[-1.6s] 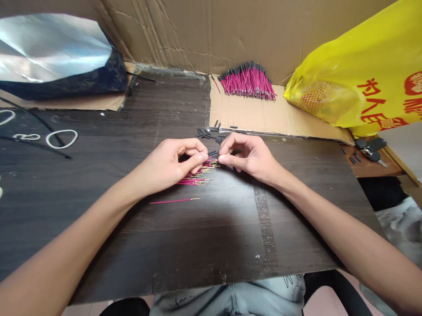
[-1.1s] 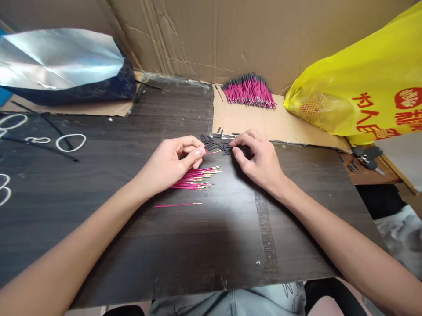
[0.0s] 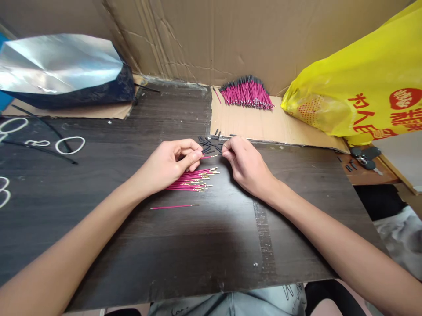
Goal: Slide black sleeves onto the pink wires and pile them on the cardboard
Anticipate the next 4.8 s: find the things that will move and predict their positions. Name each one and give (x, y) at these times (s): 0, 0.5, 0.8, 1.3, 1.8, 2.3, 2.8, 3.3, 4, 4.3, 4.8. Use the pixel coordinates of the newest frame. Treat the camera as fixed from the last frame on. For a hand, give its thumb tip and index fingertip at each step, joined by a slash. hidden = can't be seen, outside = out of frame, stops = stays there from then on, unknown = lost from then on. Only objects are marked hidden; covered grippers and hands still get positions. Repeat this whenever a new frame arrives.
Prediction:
small bunch of pink wires: (205, 157) (205, 158) (205, 159) (209, 162) (211, 164) (204, 153) (261, 105) (254, 96) hidden hidden hidden
short black sleeve: (220, 154) (219, 157) (214, 159) (213, 161) (215, 163) (206, 149) hidden hidden hidden hidden hidden
left hand: (205, 154)/(200, 161) (206, 154)/(200, 162) (208, 157)/(204, 164) (212, 163)/(205, 172) (214, 167)/(209, 177) (207, 152)/(207, 167) (189, 138)/(195, 141) (188, 151)/(200, 150) (191, 157)/(203, 156) (194, 159)/(198, 162) (202, 170)/(204, 170)
right hand: (227, 152)/(226, 158) (226, 155)/(222, 161) (221, 161)/(220, 162) (218, 161)/(220, 160) (216, 161)/(216, 160) (198, 171)/(199, 172) (256, 104)/(251, 115) (260, 91)/(258, 94) (253, 121)/(249, 121) (244, 146)/(238, 144) (237, 150)/(234, 147)

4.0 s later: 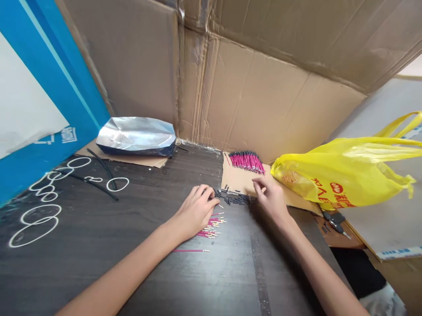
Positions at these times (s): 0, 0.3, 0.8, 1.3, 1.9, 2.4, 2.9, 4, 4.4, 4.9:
small bunch of pink wires: hidden hidden (214, 214) (217, 216) (219, 211) (224, 211) stops
left hand: (212, 204)/(219, 204) (215, 206)/(215, 210) (219, 217)/(219, 216) (220, 215)/(213, 219) (214, 210)/(219, 214) (223, 211)/(221, 216) (227, 214)/(226, 218) (230, 213)/(229, 212) (227, 211)/(224, 214) (228, 211)/(224, 217)
right hand: (256, 182)/(252, 181) (249, 200)/(244, 197) (243, 203)/(241, 199) (242, 202)/(240, 202) (238, 208)/(235, 209) (237, 213)/(236, 213) (236, 214)/(234, 215) (234, 211)/(232, 213) (236, 208)/(235, 209) (236, 208)/(235, 209)

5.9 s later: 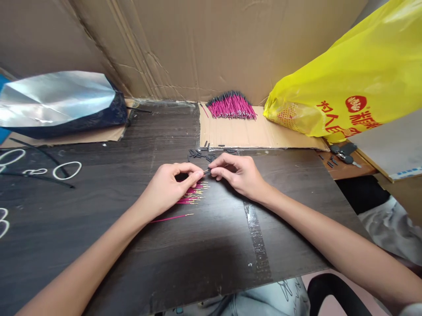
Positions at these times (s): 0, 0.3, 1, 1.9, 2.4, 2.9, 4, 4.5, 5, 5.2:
small bunch of pink wires: (202, 173) (203, 175) (205, 178) (200, 169) (199, 170) (190, 169) (238, 107) (236, 106) (235, 109) hidden
short black sleeve: (208, 171) (208, 174) (210, 176) (203, 168) (205, 167) (195, 158) hidden hidden hidden hidden
left hand: (205, 175)/(203, 181) (205, 176)/(203, 181) (206, 177)/(205, 185) (206, 169)/(203, 177) (207, 171)/(203, 177) (199, 167)/(195, 173) (190, 167)/(199, 169) (188, 168)/(195, 170) stops
right hand: (211, 173)/(211, 173) (209, 177)/(214, 171) (213, 178)/(213, 173) (212, 167)/(215, 166) (215, 170)/(211, 172) (216, 172)/(210, 174) (239, 107)/(241, 113) (229, 102)/(239, 103) (227, 103)/(236, 103) (226, 101)/(235, 103)

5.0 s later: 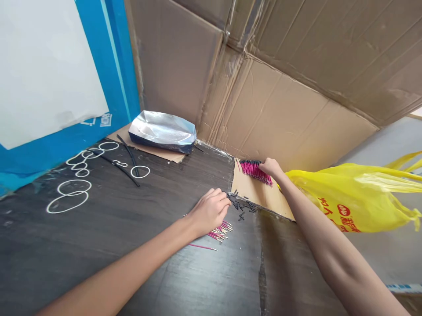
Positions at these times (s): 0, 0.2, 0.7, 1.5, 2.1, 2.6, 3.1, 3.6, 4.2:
pink wire with metal tip: hidden hidden hidden (223, 223) (231, 220) (243, 222) stops
left hand: (228, 206)/(229, 209) (228, 206)/(229, 210) (222, 224)/(226, 218) (229, 222)/(223, 227) (230, 216)/(226, 223) (244, 221)/(241, 227) (243, 222)/(239, 226) (244, 220)/(239, 223) (247, 224)/(241, 229)
right hand: (257, 166)/(263, 169) (258, 166)/(264, 170) (256, 215)/(254, 207) (256, 210)/(256, 211) (255, 219)/(252, 221) (251, 224)/(249, 224) (253, 222)/(252, 224) (254, 222)/(252, 223) (253, 227)/(250, 227)

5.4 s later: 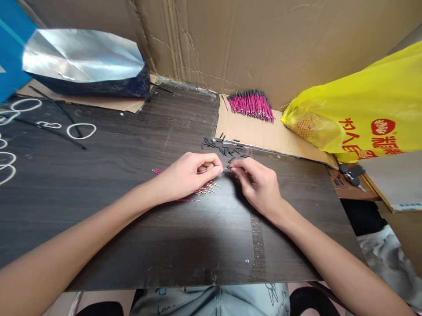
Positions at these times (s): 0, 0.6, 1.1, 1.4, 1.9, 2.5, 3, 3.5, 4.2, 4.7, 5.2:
pink wire with metal tip: (219, 169) (219, 170) (219, 169) (220, 169) (216, 160) (212, 159) (215, 167) (217, 165) (217, 160) (215, 156) (218, 159)
short black sleeve: (227, 169) (226, 170) (226, 169) (228, 169) (223, 160) (219, 160) (222, 169) (223, 166) (222, 158) (221, 154) (224, 158)
pink wire with metal tip: hidden hidden hidden hidden hidden hidden hidden (213, 176) (218, 166) (216, 163) (218, 167)
left hand: (226, 172)/(218, 179) (225, 171)/(219, 178) (226, 173)/(219, 179) (226, 173)/(219, 180) (220, 163)/(215, 170) (213, 160)/(214, 163) (217, 170)/(216, 174) (218, 167)/(217, 170) (219, 163)/(218, 165) (218, 160)/(216, 162) (221, 165)/(218, 168)
right hand: (235, 170)/(230, 172) (231, 172)/(225, 170) (230, 173)/(229, 169) (235, 169)/(230, 163) (237, 162)/(234, 162) (226, 177)/(228, 179) (224, 183)/(228, 187) (226, 183)/(222, 182) (231, 168)/(231, 172) (237, 163)/(231, 160) (233, 167)/(230, 166)

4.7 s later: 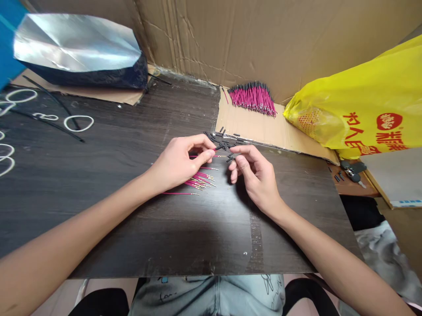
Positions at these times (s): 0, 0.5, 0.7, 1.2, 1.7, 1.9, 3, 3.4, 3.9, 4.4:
pink wire with metal tip: (214, 149) (217, 153) (216, 151) (217, 155) (218, 156) (219, 159) (218, 164) (218, 163) (216, 161) (216, 157)
short black sleeve: (220, 147) (223, 151) (221, 150) (223, 154) (224, 154) (225, 157) (225, 164) (225, 162) (222, 159) (218, 149)
pink wire with metal tip: (215, 156) (217, 161) (216, 158) (217, 162) (216, 164) (217, 166) (218, 167) (218, 165) (216, 163) (216, 159)
short black sleeve: (231, 156) (229, 160) (229, 159) (229, 161) (226, 163) (224, 165) (225, 166) (225, 164) (223, 161) (219, 151)
left hand: (217, 154)/(215, 156) (220, 159)/(217, 161) (217, 157)/(216, 159) (218, 160)/(217, 161) (220, 161)/(220, 162) (221, 163)/(221, 164) (224, 166)/(222, 172) (222, 164)/(220, 173) (223, 161)/(215, 173) (223, 155)/(223, 170)
right hand: (237, 157)/(230, 153) (232, 161)/(229, 160) (232, 161)/(230, 160) (232, 162)/(229, 160) (228, 165)/(232, 162) (226, 168)/(232, 167) (231, 163)/(230, 166) (231, 162)/(227, 164) (233, 157)/(225, 161) (213, 168)/(210, 172)

